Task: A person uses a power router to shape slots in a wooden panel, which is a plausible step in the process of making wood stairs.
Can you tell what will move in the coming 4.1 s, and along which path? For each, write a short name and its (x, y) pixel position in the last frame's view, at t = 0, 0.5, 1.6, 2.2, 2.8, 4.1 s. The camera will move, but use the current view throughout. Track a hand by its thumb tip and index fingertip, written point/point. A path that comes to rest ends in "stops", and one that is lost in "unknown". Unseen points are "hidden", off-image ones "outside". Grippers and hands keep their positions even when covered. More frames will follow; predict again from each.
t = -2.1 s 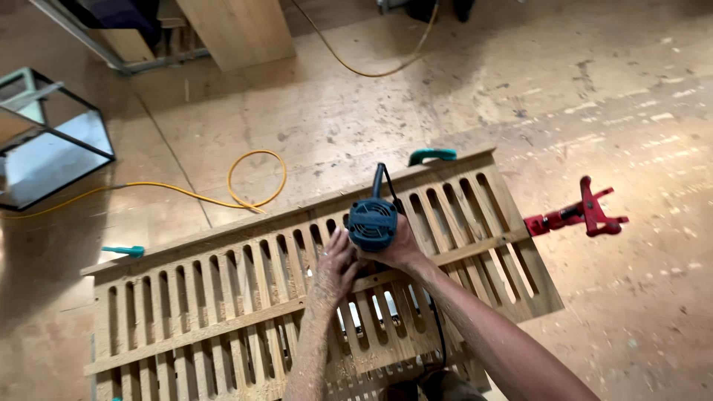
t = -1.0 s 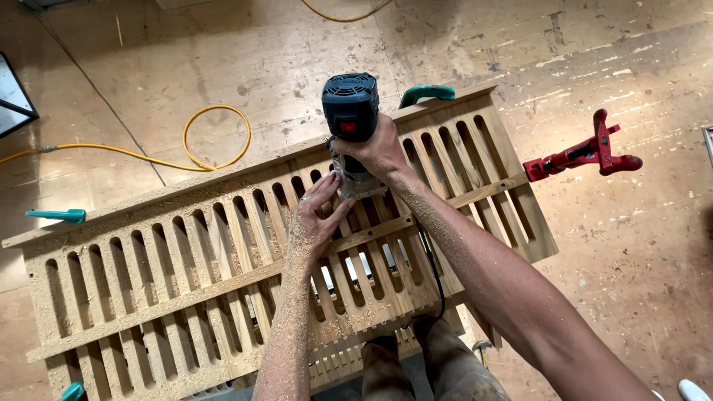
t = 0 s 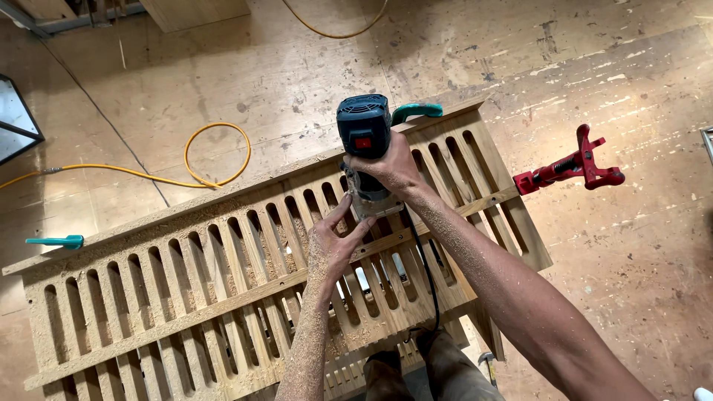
blue handheld power router: (368, 147) (368, 154) (385, 182) (387, 186) (390, 176) (385, 164)
right hand: (346, 162)/(356, 142) (348, 170)/(358, 146) (343, 206)/(366, 175) (338, 215)/(367, 173) (355, 198)/(374, 170) (349, 185)/(354, 159)

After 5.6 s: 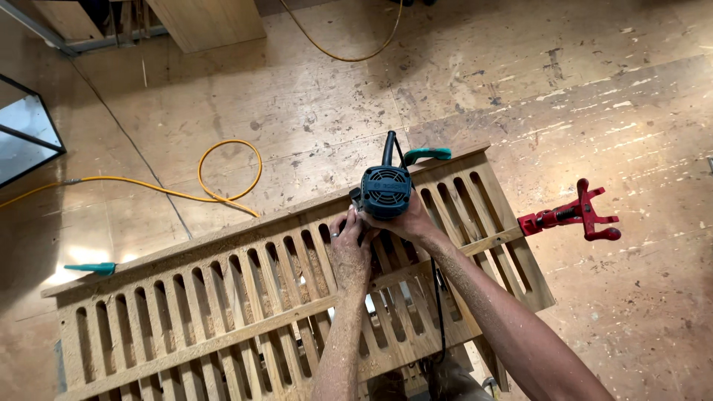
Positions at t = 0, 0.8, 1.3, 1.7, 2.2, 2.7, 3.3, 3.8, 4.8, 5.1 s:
blue handheld power router: (383, 197) (393, 224) (384, 203) (388, 215) (395, 231) (391, 223) (400, 236) (399, 237) (400, 235) (385, 210)
left hand: (378, 232)/(365, 212) (376, 259)/(371, 240) (375, 247)/(364, 222) (379, 254)/(375, 239) (396, 291)/(378, 249) (393, 288)/(370, 236) (397, 286)/(363, 236) (397, 287)/(364, 237) (401, 286)/(357, 228) (386, 275)/(351, 227)
right hand: (360, 219)/(373, 189) (371, 246)/(385, 210) (366, 226)/(374, 197) (372, 238)/(380, 208) (375, 251)/(383, 219) (372, 243)/(383, 208) (377, 260)/(388, 223) (371, 256)/(391, 220) (367, 252)/(391, 217) (357, 231)/(376, 189)

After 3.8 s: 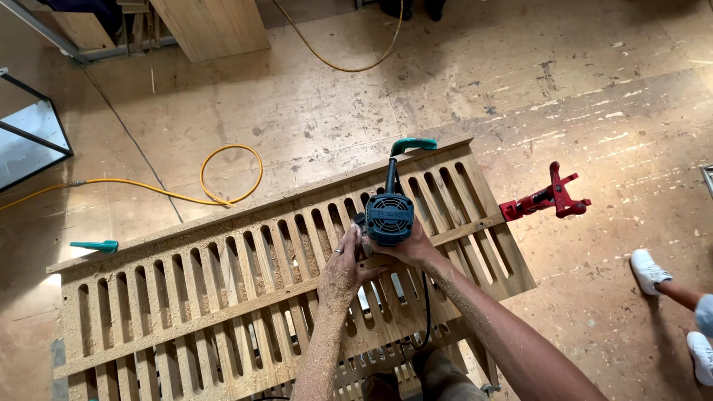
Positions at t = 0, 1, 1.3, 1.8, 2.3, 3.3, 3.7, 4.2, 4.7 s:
blue handheld power router: (387, 223) (388, 222) (374, 198) (389, 224) (386, 214) (363, 187) (382, 210) (376, 196) (387, 217)
left hand: (385, 272)/(354, 224) (389, 270)/(347, 213) (373, 256)/(341, 211) (357, 209)/(385, 184) (302, 235)/(295, 212) (356, 224)/(351, 204) (368, 245)/(361, 224) (362, 236)/(356, 213) (383, 274)/(361, 230)
right hand: (360, 239)/(379, 207) (357, 238)/(381, 207) (348, 217)/(367, 179) (366, 243)/(378, 214) (363, 230)/(370, 201) (351, 201)/(363, 161) (360, 228)/(374, 197) (354, 219)/(367, 187) (363, 238)/(376, 204)

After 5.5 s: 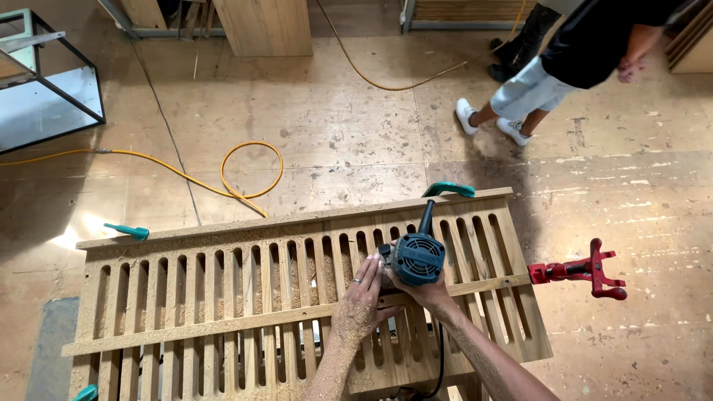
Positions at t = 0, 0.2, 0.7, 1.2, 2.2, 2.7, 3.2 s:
blue handheld power router: (414, 262) (406, 248) (395, 221) (397, 219) (413, 258) (415, 268) (403, 227)
left hand: (402, 309)/(380, 261) (403, 307)/(378, 257) (408, 305)/(380, 251) (415, 304)/(376, 247) (333, 268)/(327, 260) (306, 260)/(289, 259) (306, 260)/(288, 257)
right hand: (388, 275)/(398, 247) (384, 262)/(400, 237) (379, 233)/(393, 205) (380, 234)/(393, 204) (405, 266)/(411, 237) (393, 269)/(400, 241) (413, 217)/(394, 211)

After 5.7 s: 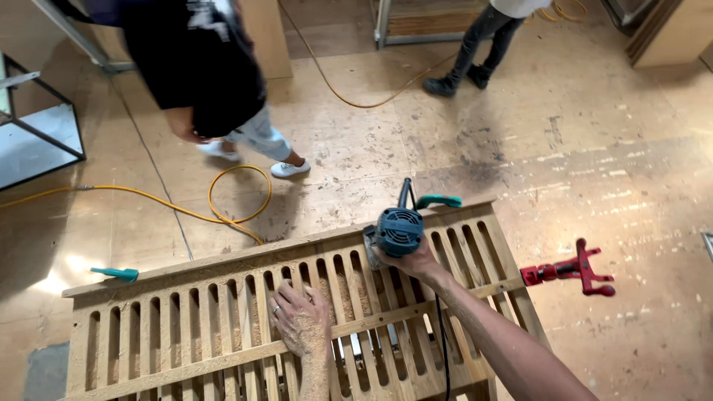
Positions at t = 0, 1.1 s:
left hand: (303, 290)/(291, 283) (392, 292)/(378, 253)

